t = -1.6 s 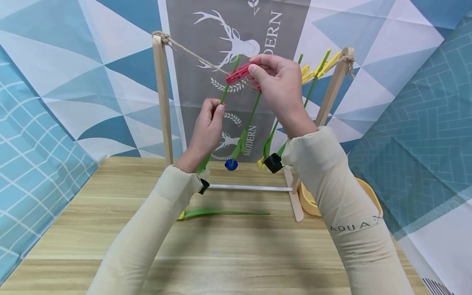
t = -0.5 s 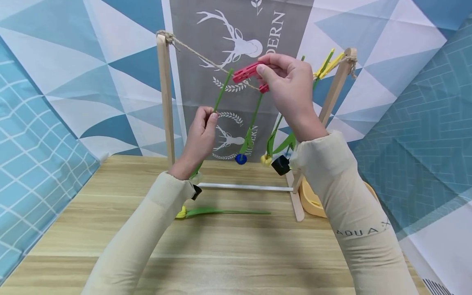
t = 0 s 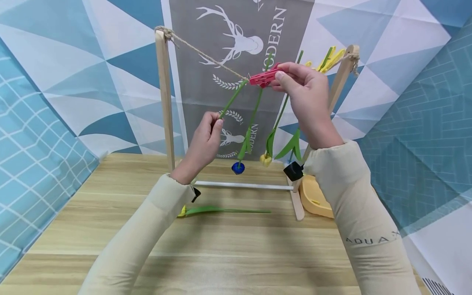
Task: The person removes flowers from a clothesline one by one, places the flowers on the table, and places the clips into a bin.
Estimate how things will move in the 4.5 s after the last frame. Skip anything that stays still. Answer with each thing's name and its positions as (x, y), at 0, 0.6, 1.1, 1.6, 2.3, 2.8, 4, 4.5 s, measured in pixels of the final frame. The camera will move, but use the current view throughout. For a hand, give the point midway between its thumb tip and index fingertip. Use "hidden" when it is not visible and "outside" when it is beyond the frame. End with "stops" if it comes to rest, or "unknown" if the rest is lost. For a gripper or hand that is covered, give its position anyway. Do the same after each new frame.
white tulip: (212, 129) (219, 136) (222, 145) (222, 156) (221, 164) (222, 169) (222, 193) (219, 206)
red clothespin: (264, 77) (289, 91) (303, 108) (315, 125) (324, 148) (326, 170) (316, 187) (314, 188)
left hand: (218, 121) (225, 131) (228, 142) (234, 151) (237, 158) (240, 165) (245, 194) (244, 208)
right hand: (272, 67) (298, 81) (309, 100) (319, 119) (330, 143) (332, 167) (320, 185) (317, 186)

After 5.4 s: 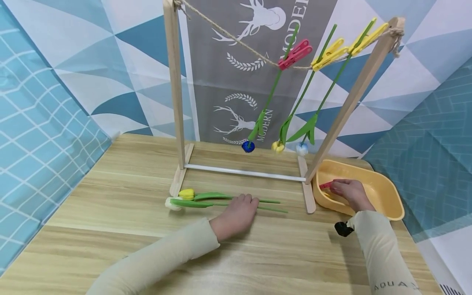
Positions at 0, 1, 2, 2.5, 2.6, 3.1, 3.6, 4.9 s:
white tulip: (221, 205) (220, 207) (219, 208) (219, 208) (218, 208) (220, 217) stops
left hand: (246, 210) (242, 213) (242, 213) (241, 213) (241, 212) (242, 213) (236, 197) (222, 148)
right hand: (330, 183) (328, 187) (328, 194) (330, 192) (330, 190) (330, 175) (320, 165) (294, 143)

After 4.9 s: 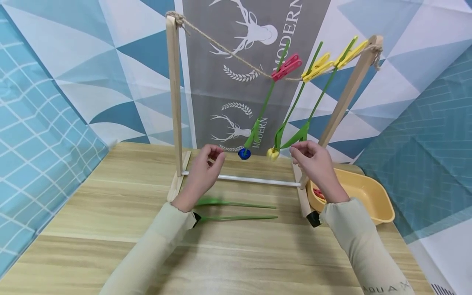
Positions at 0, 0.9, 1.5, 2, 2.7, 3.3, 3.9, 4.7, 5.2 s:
left hand: (219, 154) (232, 128) (243, 115) (244, 111) (254, 104) (262, 100) (269, 99) (266, 98) (264, 101)
right hand: (288, 149) (285, 115) (293, 85) (295, 68) (294, 58) (293, 57) (291, 54) (293, 53) (291, 59)

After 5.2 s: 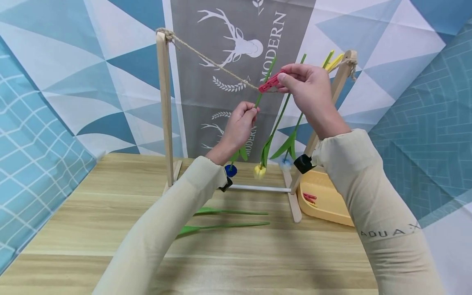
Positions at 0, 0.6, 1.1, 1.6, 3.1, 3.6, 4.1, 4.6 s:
dark blue tulip: (252, 117) (245, 118) (236, 130) (243, 146) (227, 192) (224, 205) (222, 211) (220, 217)
red clothespin: (271, 83) (276, 74) (296, 73) (315, 94) (320, 153) (316, 165) (314, 174) (313, 180)
left hand: (252, 109) (245, 112) (243, 123) (252, 144) (245, 194) (243, 207) (240, 219) (239, 225)
right hand: (276, 71) (285, 61) (307, 63) (324, 87) (326, 151) (321, 165) (319, 173) (318, 178)

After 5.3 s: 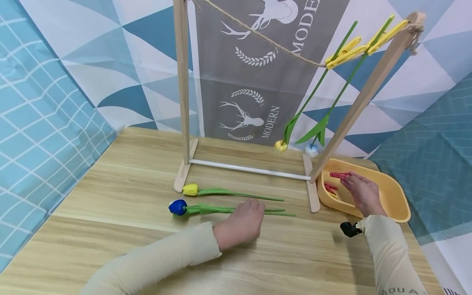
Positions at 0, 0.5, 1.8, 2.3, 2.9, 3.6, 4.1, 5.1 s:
dark blue tulip: (232, 211) (227, 217) (225, 226) (225, 229) (225, 229) (230, 230) stops
red clothespin: (340, 175) (338, 175) (337, 176) (336, 176) (332, 180) stops
left hand: (253, 219) (248, 224) (245, 228) (245, 227) (245, 226) (241, 225) (244, 197) (250, 145)
right hand: (347, 173) (345, 172) (343, 174) (343, 174) (332, 180) (336, 184) (342, 163) (351, 112)

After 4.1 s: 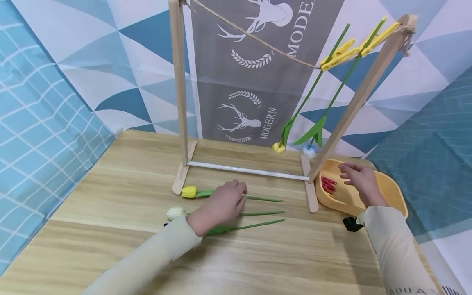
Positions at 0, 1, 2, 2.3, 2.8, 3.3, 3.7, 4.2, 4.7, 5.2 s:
left hand: (241, 198) (247, 147) (273, 109) (283, 102) (290, 97) (299, 94) (305, 90) (311, 91) (309, 92) (307, 91)
right hand: (339, 164) (345, 113) (350, 59) (353, 49) (349, 44) (347, 43) (346, 42) (348, 43) (347, 49) (349, 54)

